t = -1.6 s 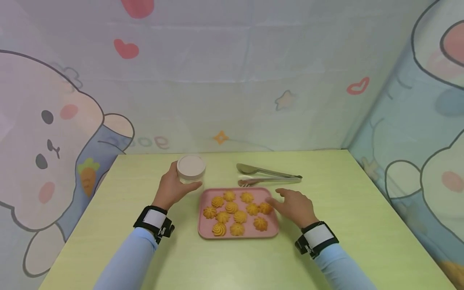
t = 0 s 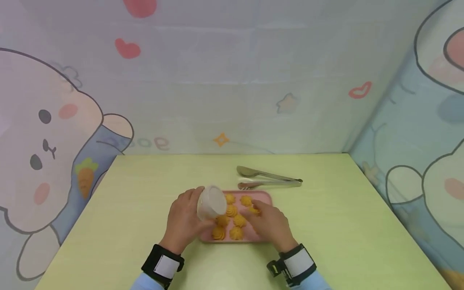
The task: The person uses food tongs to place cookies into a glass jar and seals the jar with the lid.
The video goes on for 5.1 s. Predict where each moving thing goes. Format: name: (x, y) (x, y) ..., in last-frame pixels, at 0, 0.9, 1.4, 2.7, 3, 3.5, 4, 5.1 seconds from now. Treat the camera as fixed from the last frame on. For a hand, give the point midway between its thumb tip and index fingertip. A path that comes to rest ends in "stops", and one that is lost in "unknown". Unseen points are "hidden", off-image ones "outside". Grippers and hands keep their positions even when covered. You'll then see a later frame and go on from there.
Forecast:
clear glass jar: (204, 207) (219, 213) stops
white round jar lid: (215, 201) (231, 211) stops
left hand: (218, 200) (237, 210) stops
right hand: (252, 200) (239, 196) (237, 199) (239, 195) (237, 197) (237, 198) (237, 194) (238, 199)

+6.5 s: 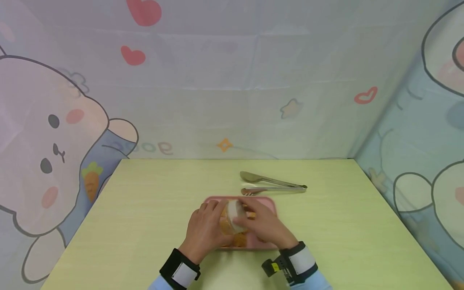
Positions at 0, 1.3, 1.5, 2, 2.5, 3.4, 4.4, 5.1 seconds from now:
white round jar lid: (236, 216) (237, 216) (238, 216) (238, 215) (238, 215) (240, 215) (244, 214) (278, 206)
right hand: (240, 203) (241, 201) (242, 202) (243, 201) (241, 199) (243, 197) (247, 200) (278, 194)

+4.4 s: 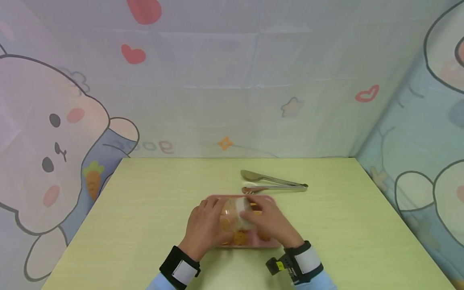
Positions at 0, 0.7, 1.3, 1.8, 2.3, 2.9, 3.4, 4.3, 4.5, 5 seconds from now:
clear glass jar: (225, 216) (223, 213) (221, 211) (217, 207) (208, 201) (193, 195) (186, 197) stops
white round jar lid: (244, 213) (278, 205) (305, 208) (309, 216) (311, 217) stops
left hand: (237, 211) (235, 207) (231, 205) (226, 201) (218, 195) (204, 189) (197, 190) stops
right hand: (248, 199) (278, 193) (304, 204) (307, 213) (304, 210) (292, 203) (288, 203) (285, 203) (286, 203) (290, 192)

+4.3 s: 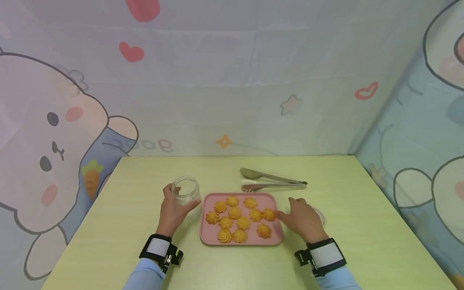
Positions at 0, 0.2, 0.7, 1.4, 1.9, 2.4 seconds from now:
left hand: (197, 188) (195, 186) (193, 189) (188, 200) unknown
right hand: (285, 201) (285, 201) (289, 190) (290, 181) (286, 181) (283, 184)

